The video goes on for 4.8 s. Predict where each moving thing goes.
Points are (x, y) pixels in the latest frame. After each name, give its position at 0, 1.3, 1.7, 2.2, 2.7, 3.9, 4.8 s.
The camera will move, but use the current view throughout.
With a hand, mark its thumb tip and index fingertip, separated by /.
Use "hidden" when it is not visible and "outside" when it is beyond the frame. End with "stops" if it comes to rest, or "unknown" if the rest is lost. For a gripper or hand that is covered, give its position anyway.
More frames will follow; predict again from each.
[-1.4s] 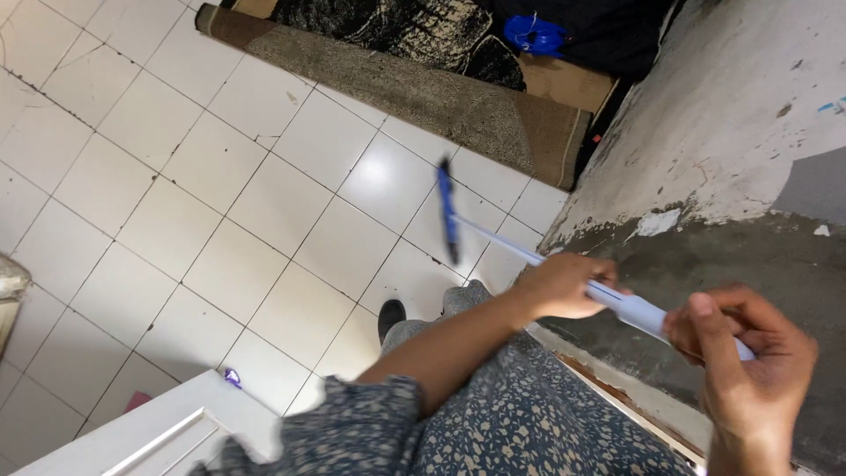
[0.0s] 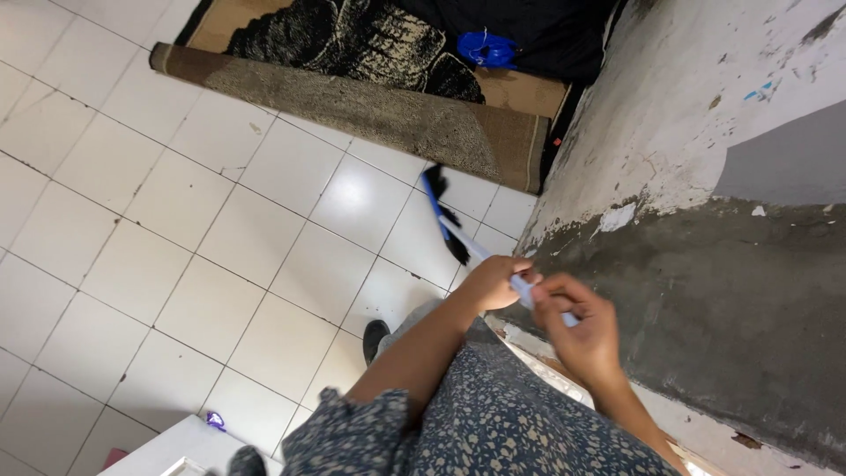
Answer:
blue broom with black bristles and white handle: (473, 247) (391, 350) (347, 376) (378, 466) outside outside outside
left hand: (540, 281)/(527, 286) (463, 300)/(456, 290) (416, 310)/(411, 300) (431, 366)/(433, 376) (405, 409)/(390, 397) outside outside
right hand: (537, 297)/(533, 301) (466, 325)/(460, 321) (381, 356)/(377, 348) (437, 442)/(442, 444) outside outside outside

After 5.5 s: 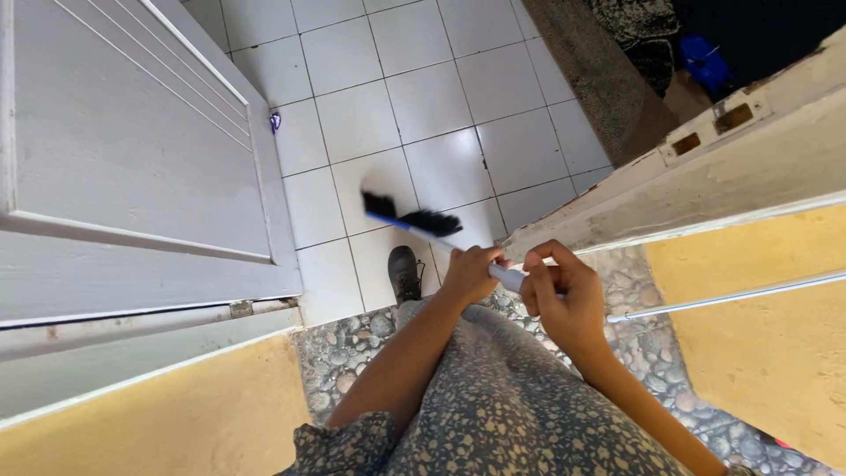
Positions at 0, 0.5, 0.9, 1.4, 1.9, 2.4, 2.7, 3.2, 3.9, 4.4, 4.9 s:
blue broom with black bristles and white handle: (440, 243) (457, 267) (435, 299) (391, 298) (459, 407) (460, 414) outside outside outside outside outside
left hand: (509, 264)/(499, 269) (515, 281)/(511, 285) (506, 304)/(503, 308) (452, 328)/(451, 326) (557, 414)/(556, 407) (520, 426)/(534, 419) outside outside outside outside outside
right hand: (531, 259)/(526, 269) (535, 301)/(530, 312) (538, 342)/(536, 354) (453, 373)/(461, 385) outside outside outside outside outside outside outside

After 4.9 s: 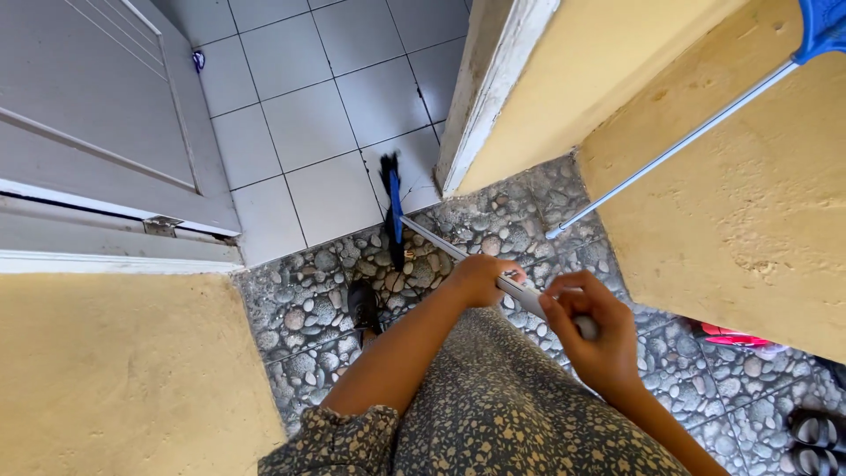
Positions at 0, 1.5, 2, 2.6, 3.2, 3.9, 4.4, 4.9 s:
blue broom with black bristles and white handle: (443, 245) (362, 368) (428, 342) (373, 359) (334, 387) (465, 379) (474, 369) (552, 411)
left hand: (508, 290)/(518, 281) (430, 364)/(436, 354) (499, 367)/(510, 354) (434, 357)/(441, 347) (395, 378)/(398, 371) (518, 400)/(525, 394) (516, 388)/(524, 368) (615, 439)/(612, 414)
right hand: (545, 301)/(552, 295) (444, 369)/(440, 366) (552, 407)/(542, 386) (453, 390)/(444, 381) (419, 411)/(408, 406) (606, 452)/(596, 443) (601, 424)/(592, 414) outside

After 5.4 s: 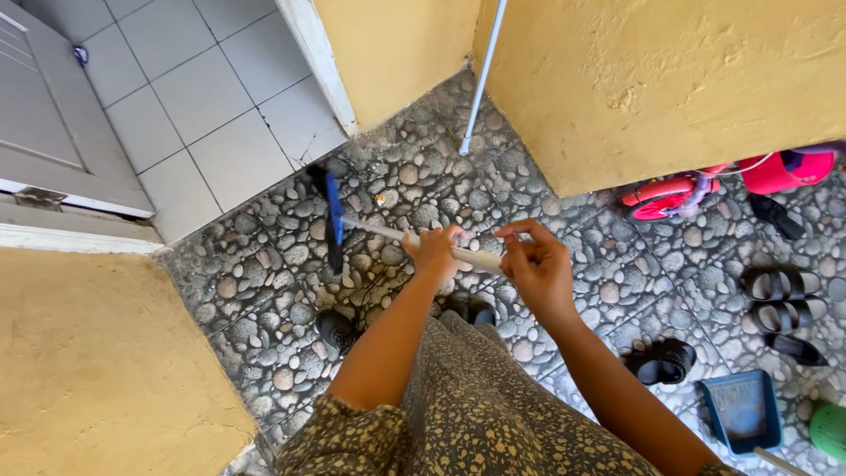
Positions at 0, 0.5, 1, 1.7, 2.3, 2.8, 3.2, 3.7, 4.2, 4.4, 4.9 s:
blue broom with black bristles and white handle: (390, 233) (450, 276) (370, 286) (356, 359) (374, 334) (370, 305) (380, 281) (398, 270) (409, 259) (458, 243) (478, 232)
left hand: (457, 263)/(462, 238) (542, 299)/(537, 286) (436, 307)/(449, 285) (427, 339)/(425, 330) (456, 325)/(458, 308) (446, 296)/(452, 285) (454, 279)/(453, 278) (484, 274)/(489, 250) (467, 267)/(470, 251) (520, 249)/(520, 239) (530, 261)/(531, 232)
right hand: (506, 239)/(499, 236) (625, 320)/(614, 312) (474, 309)/(462, 307) (434, 347)/(425, 349) (488, 319)/(469, 318) (453, 296)/(442, 294) (455, 308)/(447, 306) (557, 273)/(550, 290) (514, 270)/(508, 281) (605, 264)/(596, 278) (615, 259)/(604, 260)

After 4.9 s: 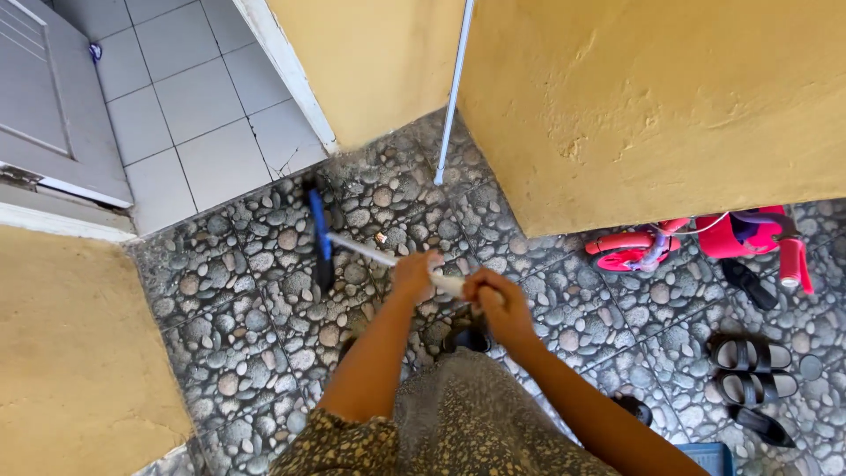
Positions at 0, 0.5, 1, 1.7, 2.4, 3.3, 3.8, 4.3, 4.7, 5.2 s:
blue broom with black bristles and white handle: (373, 254) (457, 299) (402, 301) (358, 336) (328, 335) (368, 221) (487, 272) (501, 267) (546, 292) (532, 281)
left hand: (436, 291)/(441, 263) (511, 348)/(520, 339) (462, 332)/(474, 322) (426, 363)/(425, 346) (405, 341)/(410, 331) (429, 255)/(435, 232) (554, 304)/(549, 300) (544, 306)/(552, 298) (597, 341)/(600, 330) (574, 326)/(586, 323)
right hand: (482, 297)/(469, 296) (604, 387)/(594, 397) (526, 340)/(513, 347) (461, 371)/(454, 379) (451, 329)/(443, 343) (463, 262)/(450, 262) (628, 307)/(619, 318) (635, 314)/(622, 319) (727, 358)/(724, 372) (670, 350)/(658, 355)

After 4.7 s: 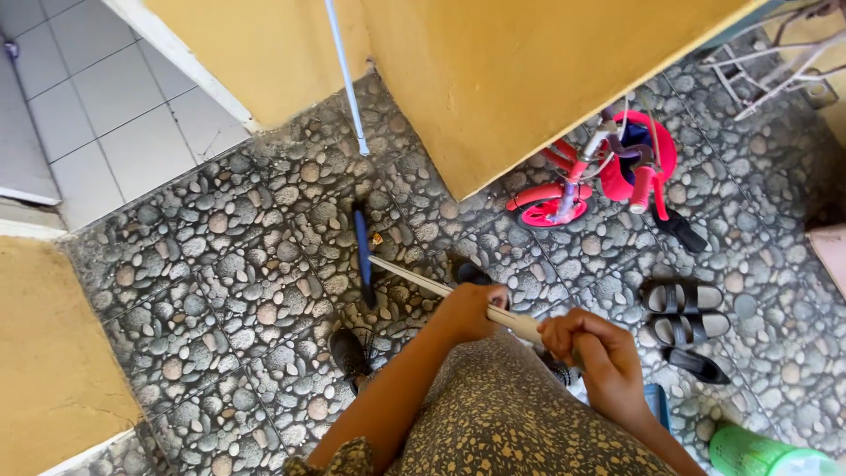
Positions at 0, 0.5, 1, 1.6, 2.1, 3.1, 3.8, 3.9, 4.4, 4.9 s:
blue broom with black bristles and white handle: (423, 282) (424, 268) (382, 298) (410, 322) (386, 278) (399, 291) (391, 321) (409, 326) (415, 331) (428, 320)
left hand: (493, 320)/(495, 310) (483, 304)/(495, 300) (444, 328)/(447, 321) (468, 372)/(467, 372) (421, 321)/(425, 322) (450, 332)/(453, 332) (439, 344)/(440, 348) (463, 351)/(463, 354) (465, 362)/(469, 362) (490, 353)/(487, 355)
right hand: (576, 336)/(569, 352) (545, 327)/(532, 334) (511, 337)/(500, 349) (528, 422)/(509, 430) (452, 371)/(439, 377) (498, 363)/(484, 370) (490, 377)/(479, 392) (519, 383)/(504, 402) (529, 400)/(510, 406) (546, 409)/(528, 422)

